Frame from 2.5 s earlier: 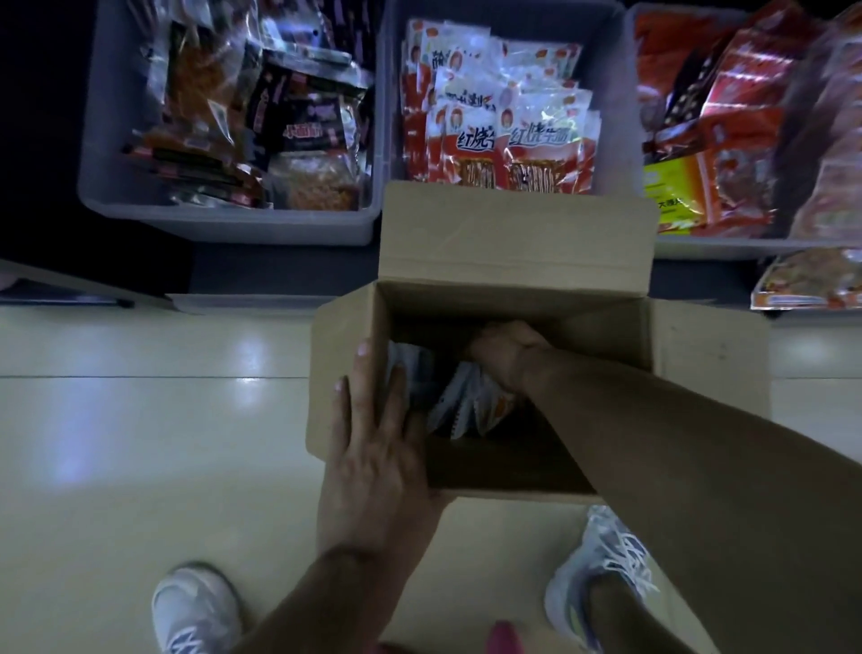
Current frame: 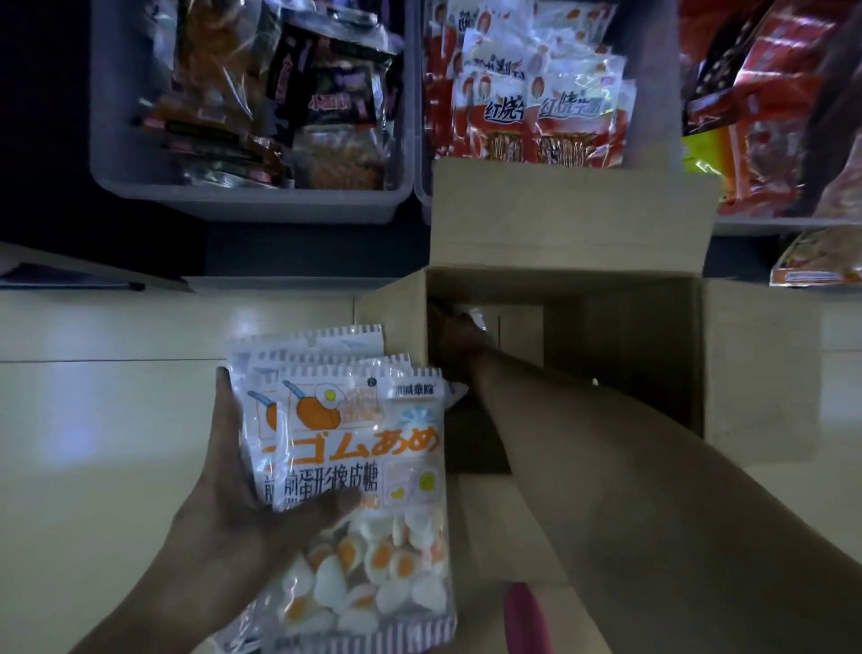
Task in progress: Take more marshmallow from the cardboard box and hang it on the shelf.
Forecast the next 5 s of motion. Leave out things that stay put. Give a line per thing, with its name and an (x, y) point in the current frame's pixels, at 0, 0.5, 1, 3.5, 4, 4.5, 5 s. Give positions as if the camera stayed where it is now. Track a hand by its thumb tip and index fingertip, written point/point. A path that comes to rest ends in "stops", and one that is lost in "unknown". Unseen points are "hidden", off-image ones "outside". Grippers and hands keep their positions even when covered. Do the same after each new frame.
open cardboard box: (563, 375) (587, 386) (613, 397) hidden hidden outside outside

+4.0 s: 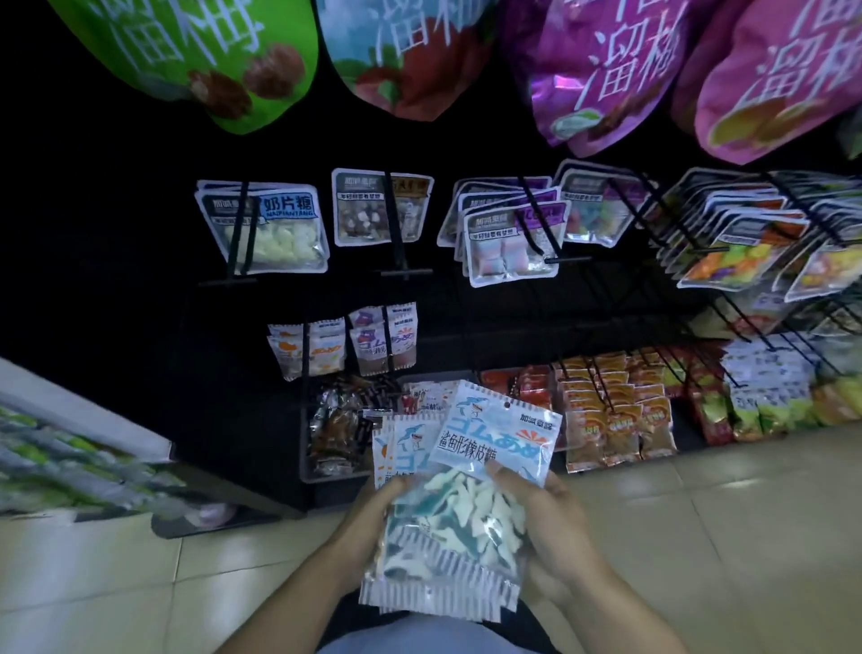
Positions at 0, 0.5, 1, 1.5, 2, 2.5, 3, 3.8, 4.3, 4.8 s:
blue shark candy bag: (469, 492) (587, 454) (467, 399) (470, 404) (469, 408) (464, 380) (448, 318) (447, 325) stops
blue shark candy bag: (411, 452) (444, 551) (448, 524) (447, 508) (434, 515) (427, 514) (409, 505) (529, 489) (601, 401) (506, 401)
orange fried-egg candy bag: (382, 456) hidden hidden hidden hidden hidden hidden (466, 466) (474, 548) (445, 544)
left hand: (435, 478)/(437, 492) (423, 537)/(431, 545) (455, 490)/(442, 505) (436, 485)/(429, 486) (429, 483)/(419, 487) (416, 488)/(415, 487) (386, 464)/(388, 469) (501, 460)/(486, 465) (459, 517)/(466, 520) (421, 521)/(435, 521)
right hand: (480, 474)/(482, 473) (593, 408)/(597, 408) (484, 367)/(484, 373) (488, 367)/(485, 365) (492, 376)/(485, 372) (488, 356)/(483, 357) (493, 316)/(493, 307) (542, 419)/(534, 418) (612, 345)/(602, 359) (533, 391)/(526, 399)

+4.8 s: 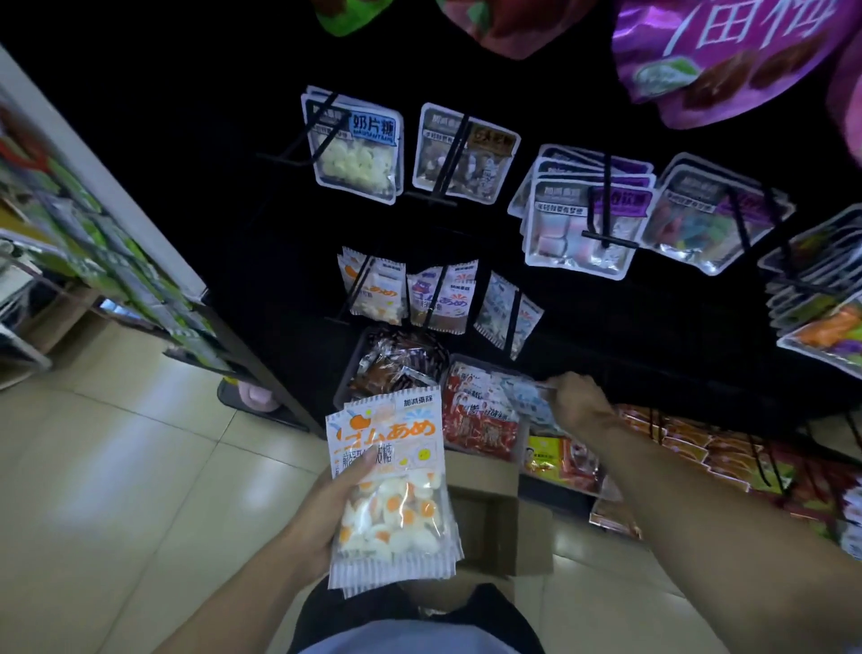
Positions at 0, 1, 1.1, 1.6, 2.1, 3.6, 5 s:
blue shark candy bag: (528, 401) (511, 387) (513, 387) (519, 327) stops
orange fried-egg candy bag: (393, 485) (387, 458) (386, 456) (380, 445) (414, 418) (356, 332) (346, 332)
orange fried-egg candy bag: hidden hidden hidden hidden hidden (274, 476) (275, 439)
left hand: (379, 453)/(395, 463) (372, 426)/(392, 436) (373, 425)/(392, 434) (374, 412)/(372, 407) (404, 387)/(406, 382) (257, 445)/(267, 447) (267, 408)/(278, 405)
right hand: (559, 401)/(549, 408) (523, 360)/(527, 384) (524, 356)/(527, 377) (545, 316)/(538, 309) (429, 369)/(446, 379) (380, 318)/(374, 320) (371, 319)/(370, 324)

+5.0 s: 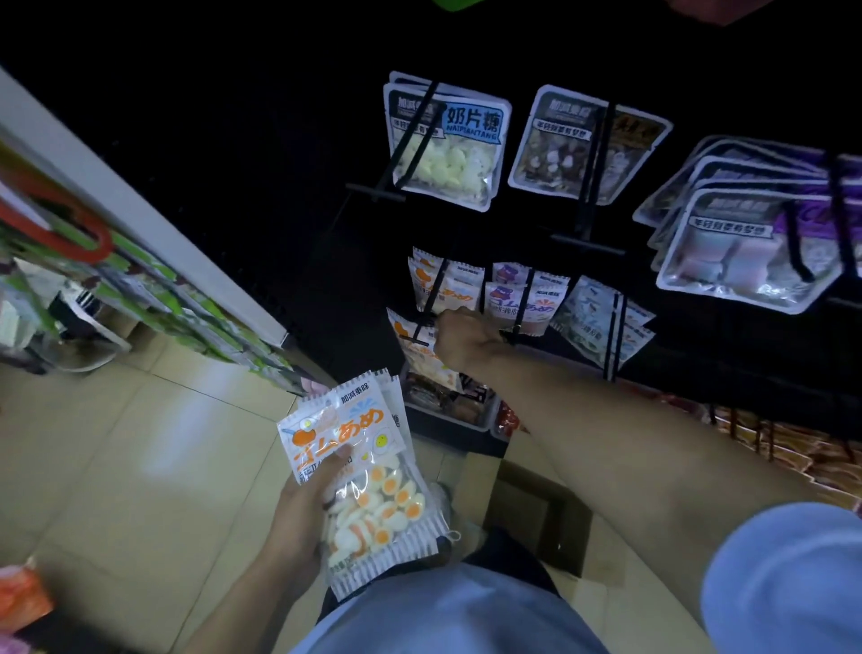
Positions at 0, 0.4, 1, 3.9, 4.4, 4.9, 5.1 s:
orange fried-egg candy bag: (423, 351) (423, 347) (436, 336) (459, 378) (470, 371) (445, 393) (432, 374)
orange fried-egg candy bag: (361, 485) (371, 485) (370, 493) hidden hidden (397, 459) (385, 453)
right hand: (451, 336)/(449, 341) (438, 340)/(441, 336) (460, 326)/(456, 328) (457, 405)/(456, 401) (500, 389)/(493, 375) (476, 405)/(455, 396) (456, 378)/(446, 379)

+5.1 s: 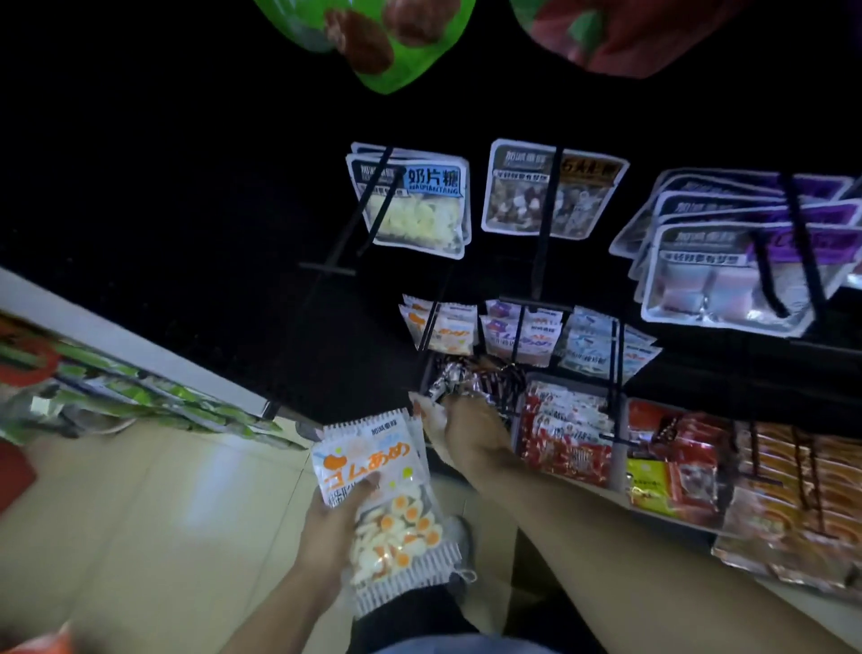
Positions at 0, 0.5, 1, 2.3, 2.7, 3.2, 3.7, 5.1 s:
orange fried-egg candy bag: (431, 421) (413, 378) (411, 387) (422, 403) (405, 381) (403, 376) (412, 382) (433, 340)
orange fried-egg candy bag: (385, 510) (393, 487) (376, 500) (354, 527) (351, 522) (357, 530) (359, 537) (537, 533)
left hand: (381, 478)/(370, 475) (384, 457)/(378, 461) (369, 471)/(364, 469) (345, 494)/(351, 486) (348, 491)/(354, 481) (351, 499)/(355, 489) (351, 506)/(357, 495) (482, 514)/(481, 509)
right hand: (455, 423)/(446, 424) (454, 377)/(442, 378) (443, 378)/(438, 384) (435, 376)/(427, 386) (433, 373)/(432, 392) (436, 370)/(429, 383) (438, 367)/(432, 381) (566, 475)/(570, 462)

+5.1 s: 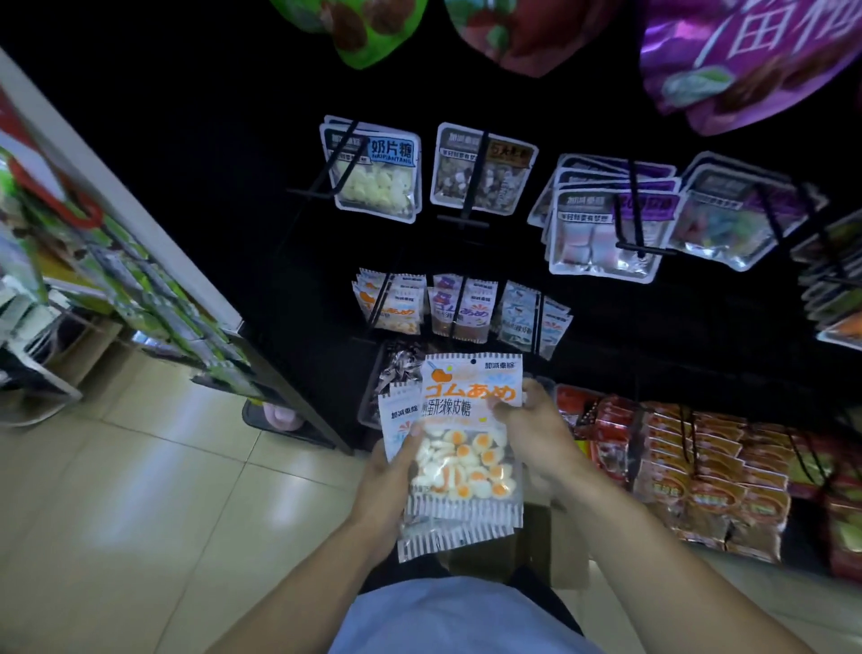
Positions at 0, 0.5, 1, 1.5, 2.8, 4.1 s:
orange fried-egg candy bag: (467, 440) (448, 425) (403, 387) (382, 360) (382, 320) (400, 322)
blue shark candy bag: (420, 479) (382, 486) (315, 483) (307, 467) (309, 462) (533, 452)
left hand: (423, 422)/(422, 429) (363, 453)/(341, 424) (296, 451)/(282, 439) (292, 435)/(287, 420) (297, 428)/(296, 422) (427, 431)/(420, 417)
right hand: (491, 392)/(495, 385) (474, 362)/(494, 355) (415, 347)/(425, 340) (389, 328)/(393, 326) (400, 317)/(403, 307) (548, 412)/(549, 402)

